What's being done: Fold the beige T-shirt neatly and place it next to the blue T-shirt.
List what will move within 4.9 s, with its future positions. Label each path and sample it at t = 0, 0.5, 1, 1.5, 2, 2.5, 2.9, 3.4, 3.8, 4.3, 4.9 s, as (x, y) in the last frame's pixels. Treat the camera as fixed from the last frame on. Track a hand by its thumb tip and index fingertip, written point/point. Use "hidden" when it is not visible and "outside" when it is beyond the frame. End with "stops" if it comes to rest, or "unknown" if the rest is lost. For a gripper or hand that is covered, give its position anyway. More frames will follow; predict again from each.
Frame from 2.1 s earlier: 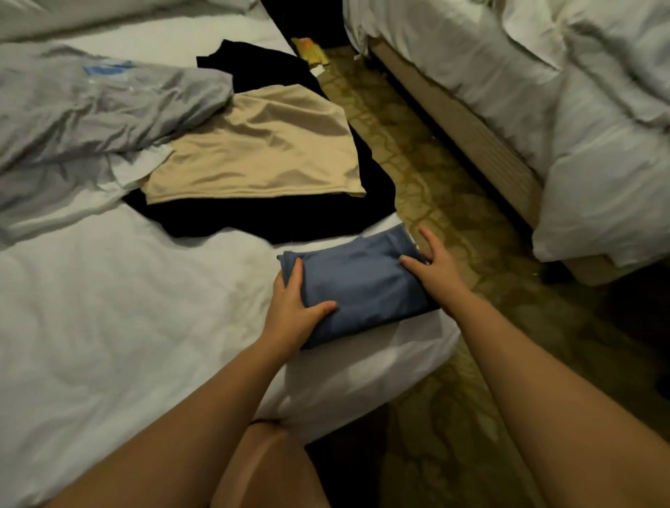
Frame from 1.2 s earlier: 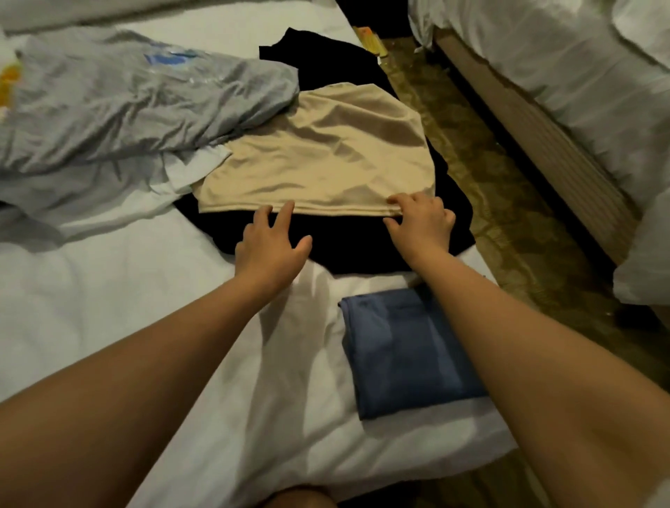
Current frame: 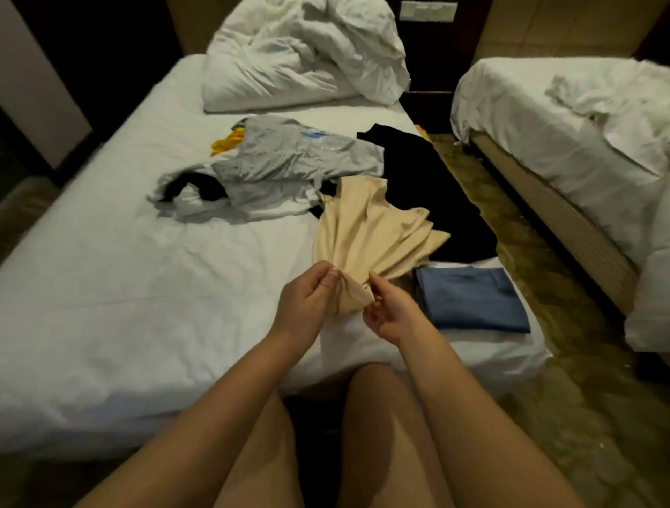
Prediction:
beige printed T-shirt: (366, 239) (330, 322) (331, 332) (304, 303) (299, 287) (304, 278) (298, 288) (292, 277) (293, 259) (317, 263) (297, 218)
left hand: (337, 268)/(335, 290) (310, 272)/(320, 294) (335, 254)/(347, 260) (332, 245)/(310, 192) (307, 177)/(313, 167) (314, 192)/(307, 172) (340, 172)/(336, 166) (328, 129)/(326, 133) (262, 59)/(267, 63) (242, 10)/(249, 24) outside
right hand: (368, 273)/(364, 285) (323, 277)/(326, 298) (349, 307)/(342, 294) (360, 208)/(362, 213) (328, 264)/(324, 254) (351, 201)/(337, 196) (333, 192)/(314, 171) (337, 273)/(331, 283) (383, 222)/(394, 213) (477, 114)/(465, 142) outside

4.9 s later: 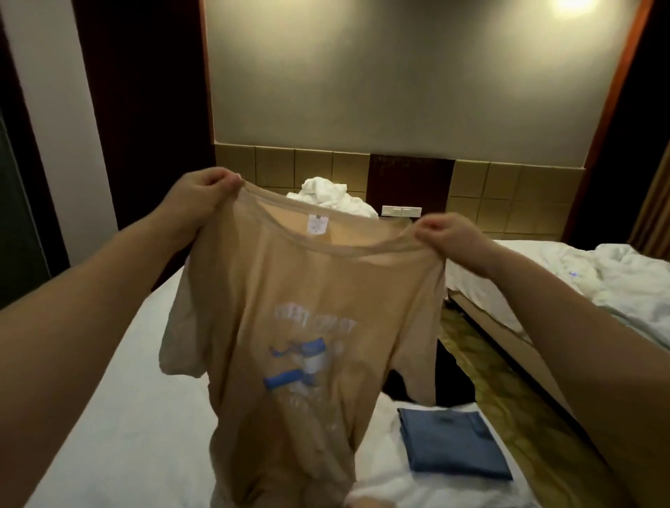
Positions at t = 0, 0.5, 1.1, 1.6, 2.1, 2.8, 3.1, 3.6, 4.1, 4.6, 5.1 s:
beige printed T-shirt: (306, 356) (329, 319) (335, 333) (335, 336) (333, 306) (323, 317) (324, 326) (308, 381) (304, 384) (296, 290) (335, 249)
left hand: (244, 174)/(253, 181) (225, 152)/(232, 158) (241, 173)/(241, 182) (254, 157)/(258, 164) (235, 119)/(250, 132) (263, 170)/(263, 187) (300, 212)/(306, 226) (293, 268)/(302, 273) (292, 267)/(303, 270) (293, 186)/(303, 187) (311, 192)/(308, 193)
right hand: (417, 224)/(408, 230) (426, 127)/(424, 133) (428, 183)/(419, 191) (420, 146)/(432, 168) (422, 131)/(420, 139) (392, 181)/(388, 185) (341, 218)/(337, 218) (300, 273)/(295, 275) (309, 285)/(291, 277) (296, 188)/(292, 194) (317, 114)/(314, 126)

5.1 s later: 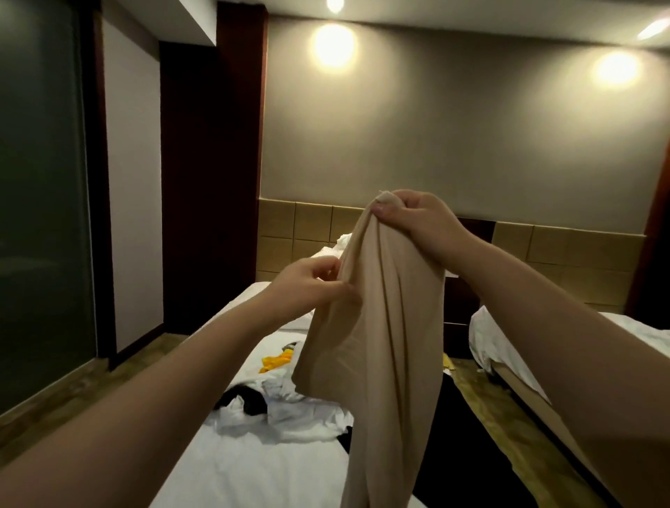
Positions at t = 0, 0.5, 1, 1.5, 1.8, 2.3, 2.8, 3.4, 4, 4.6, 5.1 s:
beige printed T-shirt: (385, 351) (401, 395) (405, 404) (385, 400) (396, 422) (392, 447) (375, 468) (364, 401) (371, 309) outside outside
left hand: (361, 284)/(357, 282) (357, 324)/(360, 345) (331, 283)/(336, 287) (310, 252)/(317, 254) (311, 260)/(324, 269) (325, 286)/(312, 278) (303, 323)/(297, 315) (292, 303)/(296, 295) (304, 270)/(298, 267) outside outside
right hand: (372, 204)/(367, 214) (404, 227)/(400, 236) (445, 323)/(446, 308) (430, 278)/(430, 271) (452, 335)/(453, 323) (458, 282)/(449, 280) (429, 341)/(427, 329) (396, 298)/(399, 296) (416, 271)/(414, 265) outside outside

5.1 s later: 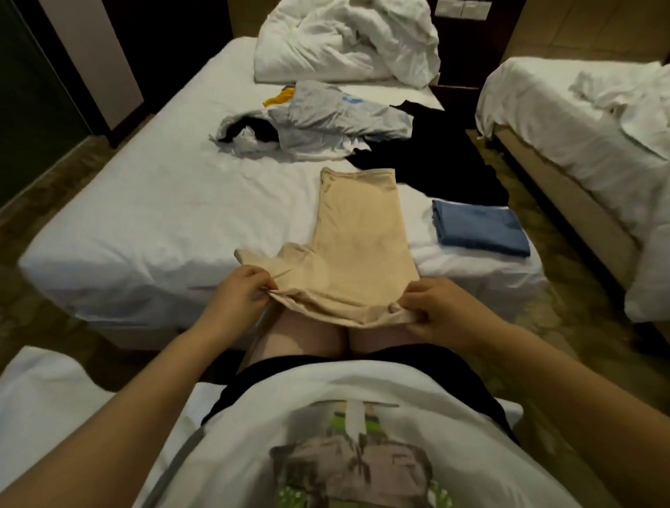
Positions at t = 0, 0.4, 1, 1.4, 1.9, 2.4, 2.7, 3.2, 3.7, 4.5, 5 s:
beige printed T-shirt: (354, 249) (357, 257) (357, 253) (356, 258) (362, 255) (362, 260) (361, 250) (362, 236) (369, 200) (360, 226) (359, 220)
left hand: (269, 296)/(270, 293) (287, 315)/(302, 293) (274, 305)/(268, 288) (292, 300)/(275, 285) (329, 326)/(337, 289) (325, 344)/(336, 311) (328, 308)/(325, 314) (322, 279)/(304, 300) (336, 197)/(343, 211) (337, 183)/(333, 180) (333, 182)/(319, 179)
right hand: (401, 323)/(407, 324) (372, 336)/(372, 331) (327, 303)/(319, 295) (311, 319)/(301, 300) (342, 338)/(338, 327) (363, 329)/(360, 329) (361, 318)/(367, 314) (413, 286)/(420, 300) (416, 208)/(418, 200) (391, 183)/(392, 185) (392, 187)/(405, 185)

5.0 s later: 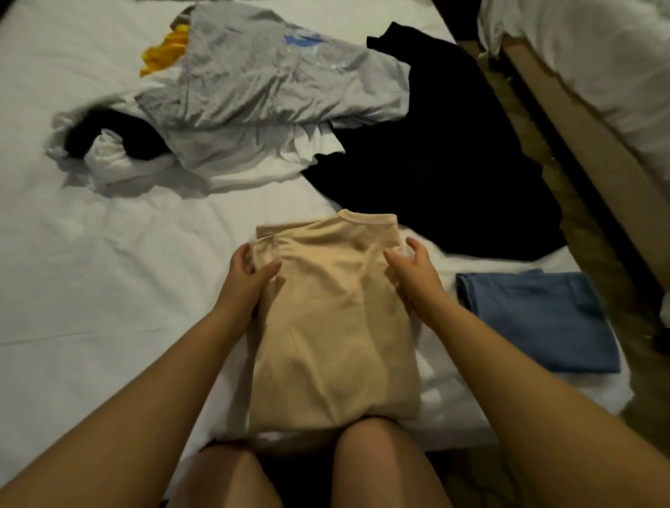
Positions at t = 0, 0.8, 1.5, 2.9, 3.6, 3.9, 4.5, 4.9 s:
beige printed T-shirt: (333, 323) (341, 375) (357, 490) (335, 336) (330, 344) (337, 348) (595, 317) (543, 317)
left hand: (279, 259)/(255, 240) (257, 423)/(275, 404) outside (275, 294)/(248, 274) (287, 339)/(261, 311) (271, 322)/(231, 296) (525, 305)/(498, 261) (490, 315)/(466, 281)
right hand: (386, 251)/(406, 234) (425, 422)/(418, 413) outside/(436, 490) (395, 282)/(406, 260) (370, 338)/(397, 293) (397, 314)/(419, 271) (645, 295)/(629, 273) (585, 302)/(572, 281)

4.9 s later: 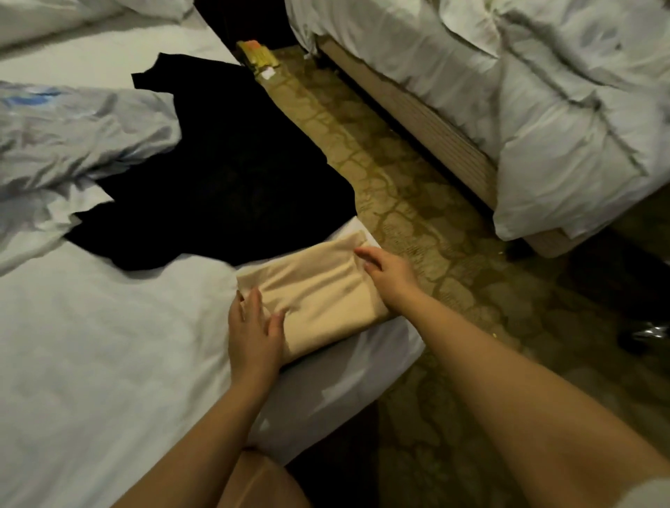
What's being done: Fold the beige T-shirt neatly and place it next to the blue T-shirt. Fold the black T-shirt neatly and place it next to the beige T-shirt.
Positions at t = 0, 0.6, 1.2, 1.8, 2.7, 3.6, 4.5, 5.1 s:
beige printed T-shirt: (316, 295) (301, 296) stops
black T-shirt: (230, 178) (230, 178) (229, 173) (189, 148) outside hidden hidden hidden
left hand: (278, 311)/(253, 287) (298, 299)/(288, 280) (189, 275)/(164, 240) (140, 249)/(105, 211) unknown
right hand: (364, 264)/(354, 249) (312, 279)/(318, 245) (273, 231)/(276, 230) (185, 169)/(190, 174) unknown

